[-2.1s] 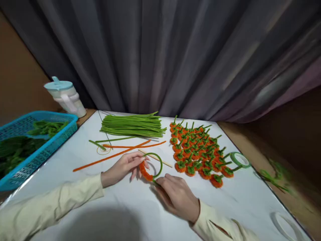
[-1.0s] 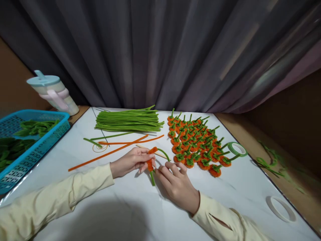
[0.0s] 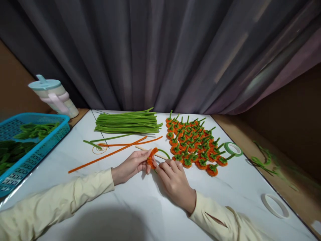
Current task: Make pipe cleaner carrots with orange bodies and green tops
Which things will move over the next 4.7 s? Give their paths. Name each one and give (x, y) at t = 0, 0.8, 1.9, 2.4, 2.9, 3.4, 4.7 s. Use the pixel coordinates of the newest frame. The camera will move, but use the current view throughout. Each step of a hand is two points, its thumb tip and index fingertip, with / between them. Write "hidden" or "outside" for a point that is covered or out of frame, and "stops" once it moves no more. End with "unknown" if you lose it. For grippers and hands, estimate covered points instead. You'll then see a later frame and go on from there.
orange and green pipe cleaner carrot: (153, 159) (150, 155) (154, 161) (159, 167) (157, 169) (152, 167) (151, 164)
left hand: (153, 151)/(155, 161) (150, 146)/(150, 153) (155, 155)/(154, 161) (149, 170)/(151, 174) (148, 172)/(147, 177) (141, 165)/(143, 172) (149, 147)/(140, 161)
right hand: (160, 171)/(154, 166) (158, 167)/(156, 161) (160, 172)/(154, 168) (153, 175)/(156, 181) (155, 173)/(159, 182) (157, 167)/(162, 176) (153, 180)/(156, 183)

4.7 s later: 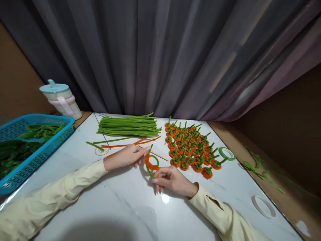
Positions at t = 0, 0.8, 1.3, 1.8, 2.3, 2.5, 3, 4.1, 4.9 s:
orange and green pipe cleaner carrot: (151, 165) (152, 165) (145, 158) (139, 149) (141, 176) (142, 179) (147, 188) (151, 181) (152, 176)
left hand: (150, 149)/(141, 162) (156, 166)/(153, 169) (147, 157)/(141, 162) (137, 151)/(135, 157) (138, 174)/(139, 178) (141, 177)/(140, 181) (145, 186)/(144, 189) (149, 180)/(148, 183) (155, 173)/(149, 176)
right hand: (153, 179)/(155, 183) (151, 182)/(157, 188) (152, 180)/(158, 185) (156, 182)/(161, 183) (158, 169)/(155, 171) (154, 172)/(155, 180) (152, 177)/(153, 184) (155, 180)/(155, 176) (153, 172)/(157, 172)

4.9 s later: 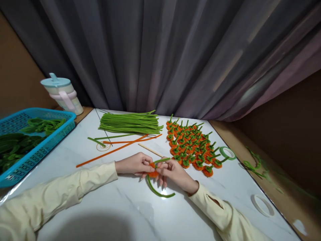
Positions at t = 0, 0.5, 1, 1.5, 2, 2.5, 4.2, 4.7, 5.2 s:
orange and green pipe cleaner carrot: (153, 173) (150, 171) (147, 175) (148, 174) (148, 176) (153, 167) (157, 170) (158, 169) (155, 174)
left hand: (156, 171)/(151, 172) (156, 164)/(149, 169) (156, 169)/(148, 172) (157, 168)/(149, 171) (157, 169)/(149, 172) (150, 173)/(152, 175) (150, 163)/(154, 168) (150, 164)/(154, 167) (152, 161)/(160, 156)
right hand: (155, 169)/(158, 169) (159, 165)/(159, 169) (157, 169)/(156, 176) (157, 169)/(155, 174) (158, 169)/(158, 181) (163, 163)/(162, 170) (158, 168)/(158, 169) (158, 167)/(159, 168) (154, 173)/(157, 168)

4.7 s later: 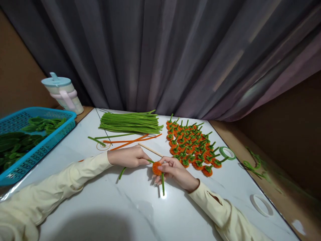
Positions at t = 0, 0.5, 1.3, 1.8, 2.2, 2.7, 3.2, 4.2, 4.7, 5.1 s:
orange and green pipe cleaner carrot: (157, 169) (154, 173) (155, 162) (153, 161) (153, 163) (153, 164) (153, 163) (153, 160) stops
left hand: (150, 163)/(153, 166) (152, 160)/(160, 155) (150, 152)/(151, 156) (158, 158)/(158, 158) (157, 157)/(155, 159) (158, 160)/(157, 161) (157, 158)/(155, 159) (158, 161)/(160, 152) (158, 162)/(158, 150) (155, 159)/(157, 158)
right hand: (157, 166)/(158, 168) (154, 172)/(156, 167) (156, 169)/(158, 155) (159, 169)/(158, 162) (159, 168)/(157, 163) (161, 168)/(156, 167) (157, 166)/(157, 168) (161, 167)/(158, 163) stops

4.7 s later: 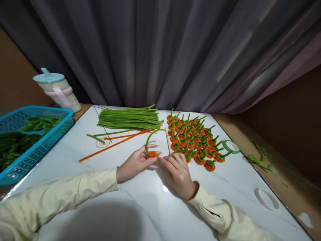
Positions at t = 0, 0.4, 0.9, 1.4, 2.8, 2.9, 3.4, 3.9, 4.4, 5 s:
orange and green pipe cleaner carrot: (152, 155) (152, 154) (155, 160) (154, 160) (155, 163) stops
left hand: (158, 159)/(158, 146) (156, 155)/(157, 154) (153, 160)/(161, 149) (154, 165)/(162, 153) (156, 166)/(160, 167) (156, 166)/(161, 167) (156, 160)/(161, 162) (158, 161)/(159, 166) (158, 159)/(155, 164) (159, 159)/(162, 160)
right hand: (166, 163)/(157, 158) (163, 163)/(157, 159) (163, 164)/(158, 163) (161, 167)/(156, 165) (162, 169)/(158, 164) (162, 168)/(158, 165) (162, 167)/(162, 161) (161, 166)/(159, 166) (165, 166)/(158, 163) (164, 171)/(155, 169)

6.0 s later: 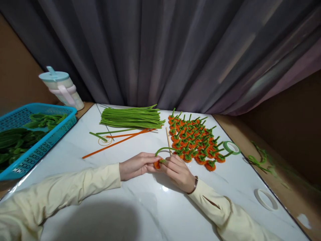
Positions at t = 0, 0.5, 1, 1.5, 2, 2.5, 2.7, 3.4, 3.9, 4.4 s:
left hand: (161, 158)/(161, 164) (159, 154)/(161, 155) (161, 157)/(165, 157) (159, 163)/(164, 160) (158, 161)/(162, 155) (160, 154)/(162, 156) (161, 156)/(161, 162) (161, 156)/(162, 155) (159, 154)/(159, 155) (160, 153)/(158, 155)
right hand: (165, 170)/(157, 169) (161, 164)/(161, 162) (163, 163)/(162, 158) (165, 163)/(160, 158) (165, 167)/(161, 167) (165, 167)/(159, 160) (163, 168)/(158, 162) (169, 165)/(161, 159) (168, 163)/(160, 163) (167, 157)/(163, 153)

